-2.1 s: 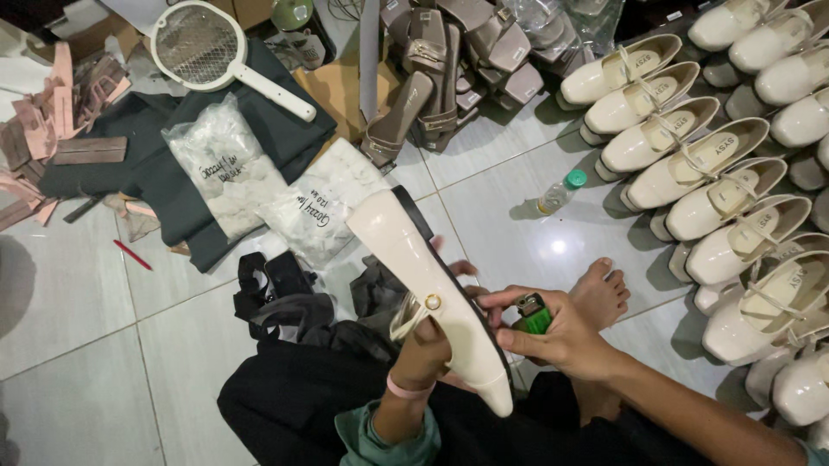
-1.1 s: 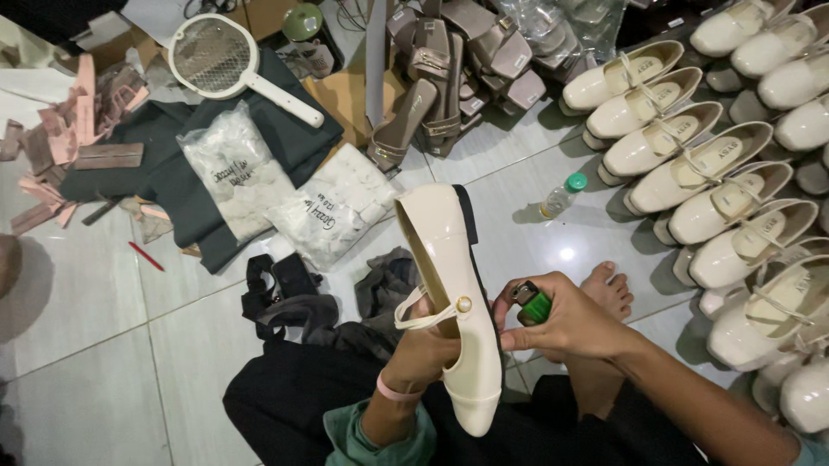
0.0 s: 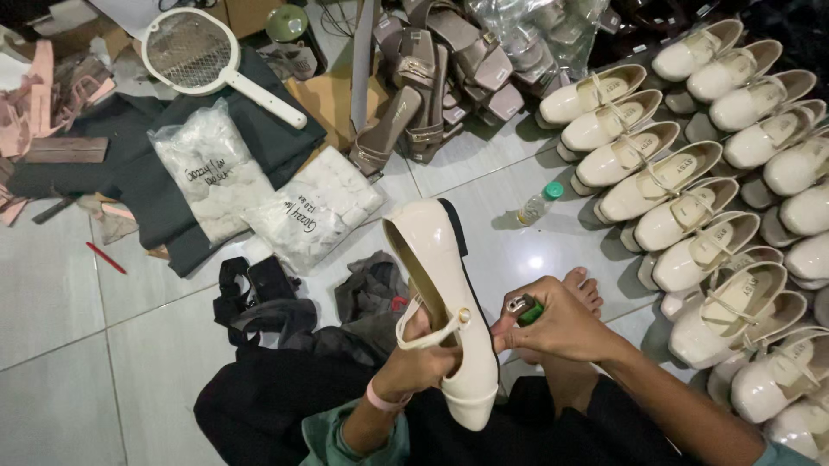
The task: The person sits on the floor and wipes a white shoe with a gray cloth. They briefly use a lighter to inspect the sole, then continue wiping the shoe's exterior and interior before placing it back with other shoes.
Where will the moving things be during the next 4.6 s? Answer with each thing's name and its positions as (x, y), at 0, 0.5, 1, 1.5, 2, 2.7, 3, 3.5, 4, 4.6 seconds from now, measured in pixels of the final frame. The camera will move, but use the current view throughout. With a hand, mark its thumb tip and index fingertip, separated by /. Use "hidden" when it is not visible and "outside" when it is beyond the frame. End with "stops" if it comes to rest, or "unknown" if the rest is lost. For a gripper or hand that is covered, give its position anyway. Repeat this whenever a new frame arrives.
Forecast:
cream Mary Jane shoe: (447, 311) (446, 316) (444, 318) (442, 323) (438, 321) (419, 282) (390, 230) (404, 220) (445, 217) (444, 217)
green lighter: (526, 309) (529, 313) (530, 317) (529, 326) (524, 309) (498, 263) (510, 258) (512, 278) (517, 286) (507, 280)
left hand: (473, 373)/(480, 344) (473, 358)/(477, 307) (479, 366)/(476, 311) (482, 365)/(476, 329) (460, 350)/(462, 336) (363, 293)/(342, 280) (362, 248)/(368, 247) (408, 254)/(381, 239) (424, 257)/(409, 231) (428, 262)/(419, 239)
right hand: (497, 351)/(505, 342) (495, 348)/(500, 343) (498, 361)/(504, 347) (496, 370)/(509, 365) (494, 335)/(506, 339) (480, 274)/(486, 282) (496, 254)/(492, 260) (500, 276)/(494, 280) (506, 287)/(509, 278) (509, 291)/(503, 272)

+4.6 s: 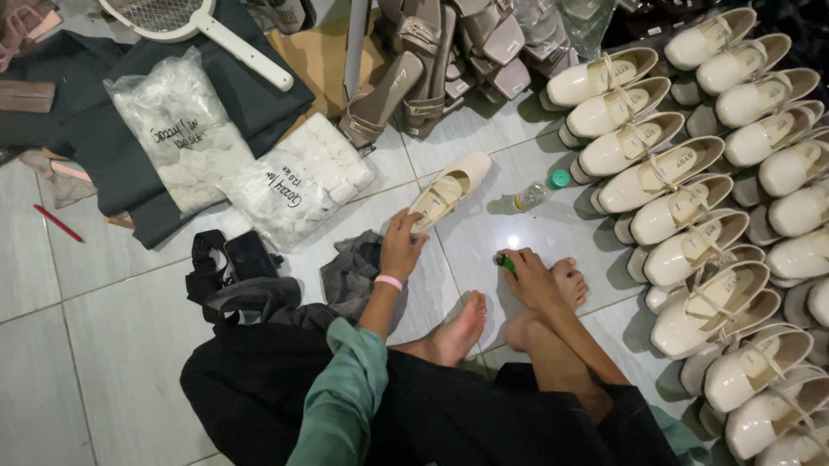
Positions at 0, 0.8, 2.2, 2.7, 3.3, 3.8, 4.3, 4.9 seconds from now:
cream Mary Jane shoe: (447, 193) (528, 228) (396, 250) (431, 242) (457, 252) (462, 214) (484, 240) (501, 251)
green lighter: (506, 263) hidden (527, 247) (527, 247) (527, 247) (527, 247) (527, 247) hidden
gray cloth: (355, 276) (355, 276) (439, 279) (466, 276) (488, 271) (500, 278) (521, 289) (544, 278)
left hand: (426, 239)/(419, 215) (496, 338)/(451, 336) (392, 278)/(414, 251) (425, 276)/(446, 256) (444, 290)/(463, 258) (442, 260)/(465, 226) (484, 267)/(499, 258) (494, 273)/(506, 263)
right hand: (507, 273)/(503, 254) (516, 272)/(508, 246) (467, 266)/(467, 271) (504, 248)/(502, 242) (558, 246)/(542, 248) (555, 293)/(547, 289) (604, 269)/(596, 252) (588, 223)/(584, 210)

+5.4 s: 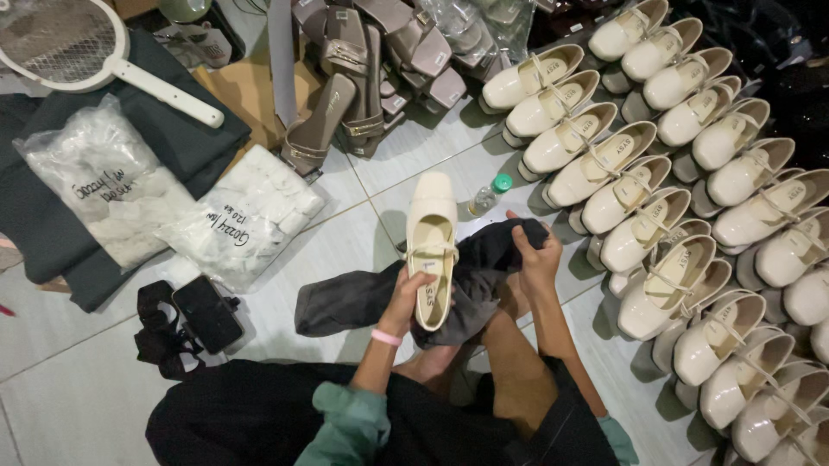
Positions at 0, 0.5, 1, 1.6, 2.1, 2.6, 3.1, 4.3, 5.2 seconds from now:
cream Mary Jane shoe: (431, 250) (463, 248) (424, 273) (422, 272) (417, 275) (424, 275) (418, 275) (433, 286) (437, 287)
gray cloth: (473, 282) (491, 276) (475, 278) (472, 268) (475, 267) (476, 270) (458, 294) (464, 294) (470, 297)
small clear bottle with green cap: (488, 195) (488, 195) (488, 195) (485, 196) (498, 205) (485, 194) (477, 210) stops
left hand: (432, 276)/(441, 259) (460, 269)/(474, 260) (429, 292)/(428, 267) (431, 301)/(391, 253) (415, 299)/(382, 247) (419, 301)/(391, 248) (419, 306)/(386, 247) (427, 324)/(406, 253) (431, 325)/(409, 254)
right hand: (517, 226)/(515, 222) (533, 241)/(525, 214) (501, 213)/(508, 197) (481, 192)/(511, 183) (533, 196)/(546, 195) (488, 190)/(515, 187) (469, 295)/(455, 280) (457, 291)/(437, 269) (467, 290)/(442, 270)

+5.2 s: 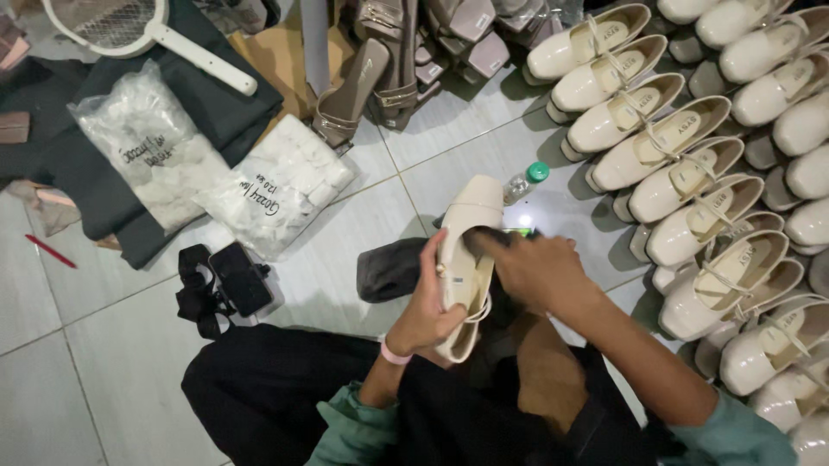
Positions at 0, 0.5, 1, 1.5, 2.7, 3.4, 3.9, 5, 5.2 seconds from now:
cream Mary Jane shoe: (468, 265) (466, 270) (469, 271) (460, 266) (462, 269) (461, 271) (463, 272) (384, 192) (384, 193)
gray cloth: (503, 278) (493, 279) (509, 277) (510, 275) (504, 255) (496, 264) (505, 257) (484, 259) (484, 259)
left hand: (459, 304)/(442, 229) (457, 306)/(440, 230) (460, 314)/(438, 237) (448, 288)/(430, 225) (470, 341)/(424, 235) (449, 347)/(422, 235) (478, 351)/(430, 232) (400, 242)/(391, 211) (428, 263)/(432, 242)
right hand: (500, 270)/(475, 248) (496, 273)/(467, 253) (513, 300)/(476, 269) (530, 277)/(512, 234) (500, 276)/(473, 239) (496, 278)/(473, 253) (495, 268)/(481, 242) (667, 318)/(711, 309) (663, 327)/(716, 310)

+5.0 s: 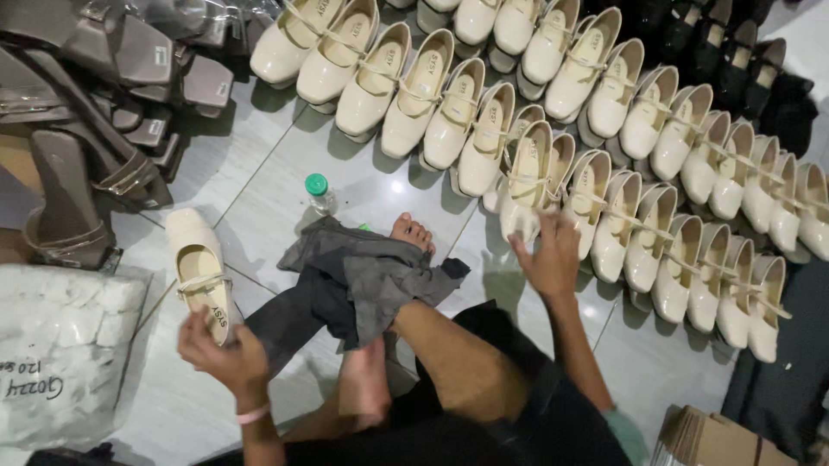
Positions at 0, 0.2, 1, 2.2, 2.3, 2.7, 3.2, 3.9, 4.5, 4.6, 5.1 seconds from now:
gray cloth: (352, 278) (352, 278) (352, 278) (352, 278) (352, 278) (352, 278) (352, 278) (352, 278) (352, 278) (352, 278) (375, 264)
cream Mary Jane shoe: (526, 181) (539, 189) (337, 319) (520, 161) (520, 157) (527, 161) stops
cream Mary Jane shoe: (586, 201) (586, 201) (586, 201) (586, 201) (586, 201) (586, 201) (576, 207) (623, 188) (302, 335) (284, 330) (308, 326)
left hand: (235, 330)/(201, 308) (276, 334)/(263, 313) (274, 387)/(263, 328) (503, 413)/(503, 396) (493, 405)/(493, 391) (465, 388)/(460, 383) (428, 367)/(422, 360) (247, 337)/(222, 342) (329, 319)/(321, 287) (266, 335)/(293, 306) (322, 340)/(313, 304)
right hand: (509, 241)/(534, 215) (513, 248)/(538, 212) (422, 312)/(397, 299) (488, 213)/(520, 185) (490, 217)/(522, 188) (545, 253)/(570, 228) (547, 249)/(577, 217) (574, 234)/(603, 215) (426, 318)/(402, 250) (455, 209)/(448, 187) (451, 229)/(455, 224)

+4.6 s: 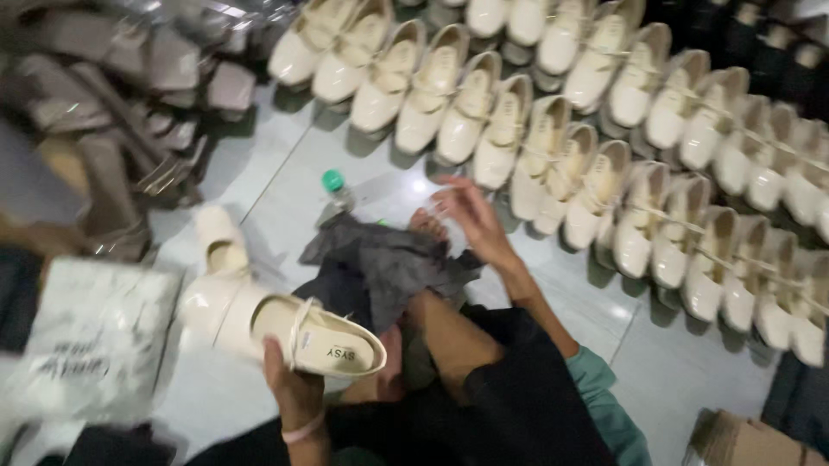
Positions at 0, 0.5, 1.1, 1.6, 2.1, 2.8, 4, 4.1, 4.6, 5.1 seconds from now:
gray cloth: (376, 265) (380, 257) (425, 262) (443, 296) (412, 279) (348, 250) (344, 241) (342, 238) (315, 326) (352, 321)
small clear bottle with green cap: (338, 192) (338, 192) (338, 192) (338, 192) (338, 192) (309, 193) (310, 184) (304, 186) (220, 243) (220, 243)
cream Mary Jane shoe: (282, 330) (309, 323) (366, 285) (376, 306) (353, 311) (263, 350) (244, 383) (257, 380) (276, 369) (278, 346)
left hand: (265, 336)/(292, 306) (321, 338)/(311, 304) (373, 313)/(360, 267) (384, 344)/(355, 283) (358, 322)/(356, 294) (206, 385)/(292, 325) (247, 414)/(238, 352) (264, 415)/(247, 349) (270, 397)/(254, 337) (282, 355)/(248, 326)
right hand: (445, 202)/(438, 181) (445, 223)/(449, 218) (430, 333)/(413, 314) (464, 353)/(470, 333) (418, 257)/(408, 252) (311, 189)/(324, 170) (325, 165)/(355, 141) (315, 171)/(342, 149) (339, 350)/(307, 336) (291, 342)/(264, 314)

